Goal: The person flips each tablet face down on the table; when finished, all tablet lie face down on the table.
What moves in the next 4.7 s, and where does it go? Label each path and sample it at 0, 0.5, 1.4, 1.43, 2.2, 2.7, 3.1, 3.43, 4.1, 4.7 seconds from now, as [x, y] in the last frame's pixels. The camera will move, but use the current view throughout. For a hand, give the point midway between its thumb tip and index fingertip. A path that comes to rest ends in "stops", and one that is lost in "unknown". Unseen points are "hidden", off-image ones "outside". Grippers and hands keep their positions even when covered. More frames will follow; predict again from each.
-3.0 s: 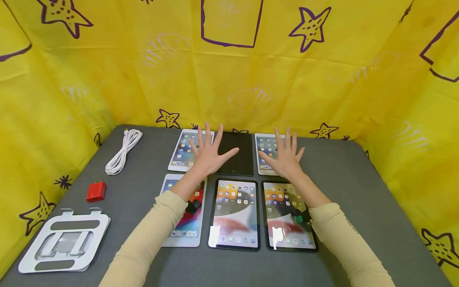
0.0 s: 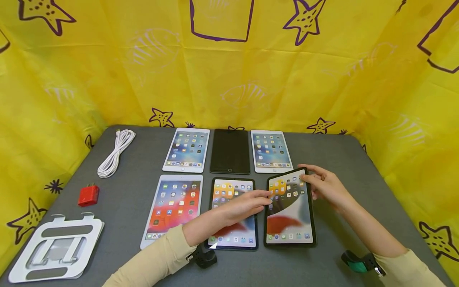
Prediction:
black-bezel tablet with champagne back: [290, 207] [281, 203] [271, 201] [271, 201] [270, 201] [267, 201] [270, 203] [275, 204] [280, 205] [284, 206]
left hand: [270, 200] [287, 197] [282, 205] [282, 206] [274, 218] [269, 221] [271, 221] [272, 218] [271, 218] [271, 222]
right hand: [297, 171] [284, 164] [270, 160] [270, 160] [263, 163] [261, 166] [263, 167] [262, 169] [264, 170] [265, 173]

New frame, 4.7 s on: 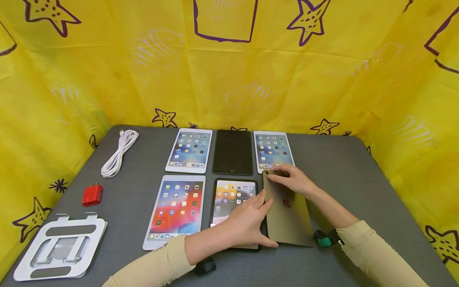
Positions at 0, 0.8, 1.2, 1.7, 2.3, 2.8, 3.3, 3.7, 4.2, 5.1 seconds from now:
left hand: [273, 223] [272, 229] [273, 229] [273, 230] [273, 231] [270, 221] [230, 194] [216, 190] stops
right hand: [268, 174] [268, 179] [269, 180] [270, 181] [269, 182] [266, 179] [261, 185] [258, 188] stops

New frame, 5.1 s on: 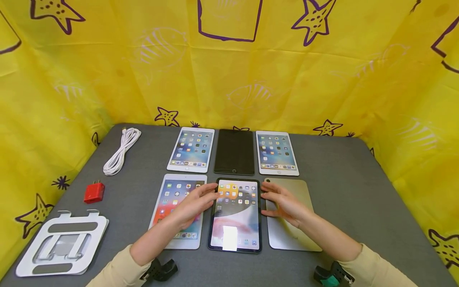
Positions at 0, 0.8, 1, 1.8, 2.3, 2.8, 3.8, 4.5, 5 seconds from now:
black-bezel tablet with silver back: [236, 215] [239, 217] [240, 217] [242, 215] [250, 210] [257, 208] [257, 205] [255, 203] [251, 203]
left hand: [217, 191] [229, 198] [241, 212] [259, 252] [267, 245] [271, 244] [267, 240] [259, 239] [252, 239]
right hand: [261, 190] [263, 186] [263, 188] [262, 186] [264, 176] [264, 170] [258, 166] [251, 167] [248, 169]

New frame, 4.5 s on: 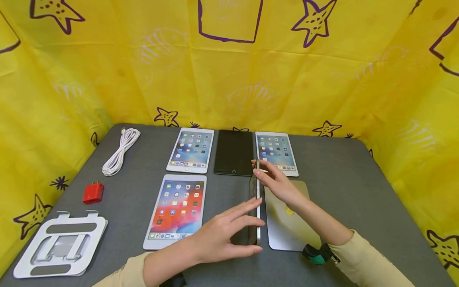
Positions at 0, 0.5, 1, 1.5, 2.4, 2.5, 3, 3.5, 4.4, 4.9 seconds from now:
black-bezel tablet with silver back: [255, 204] [251, 203] [243, 206] [238, 207] [237, 210] stops
left hand: [259, 240] [252, 240] [241, 236] [230, 223] [218, 228] [218, 228] [219, 232] [220, 234] [219, 232] [176, 190]
right hand: [251, 167] [247, 169] [244, 174] [242, 178] [250, 182] [250, 182] [250, 184] [249, 185] [246, 180] [230, 187]

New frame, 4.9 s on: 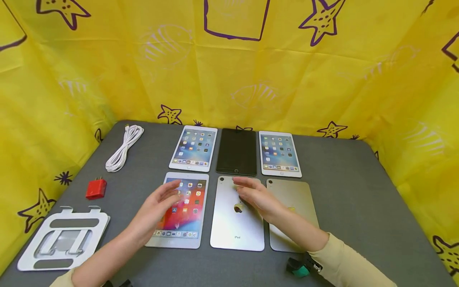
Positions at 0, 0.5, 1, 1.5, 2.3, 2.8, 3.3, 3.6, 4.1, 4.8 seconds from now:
white-bezel tablet with gold back: [179, 209] [179, 209] [179, 209] [177, 207] [175, 202] [182, 201] [188, 201] [191, 201] [194, 199] [201, 199]
left hand: [178, 189] [158, 193] [156, 193] [156, 190] [159, 178] [174, 179] [183, 181] [189, 181] [191, 183] [200, 236]
right hand: [233, 186] [212, 199] [206, 201] [206, 202] [198, 204] [197, 206] [197, 190] [199, 163] [193, 158] [202, 160]

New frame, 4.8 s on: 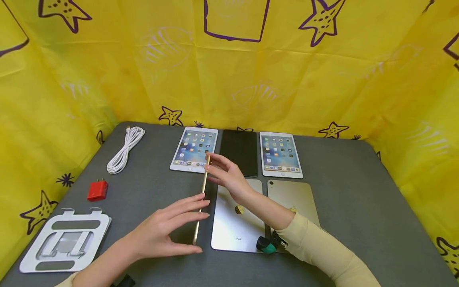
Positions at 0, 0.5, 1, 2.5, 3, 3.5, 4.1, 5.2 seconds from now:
white-bezel tablet with gold back: [202, 200] [203, 203] [199, 205] [181, 209] stops
left hand: [200, 238] [208, 235] [207, 237] [196, 244] [197, 244] [205, 224] [187, 153] [167, 153]
right hand: [203, 161] [209, 162] [211, 168] [207, 185] [207, 187] [208, 183] [208, 161] [204, 161]

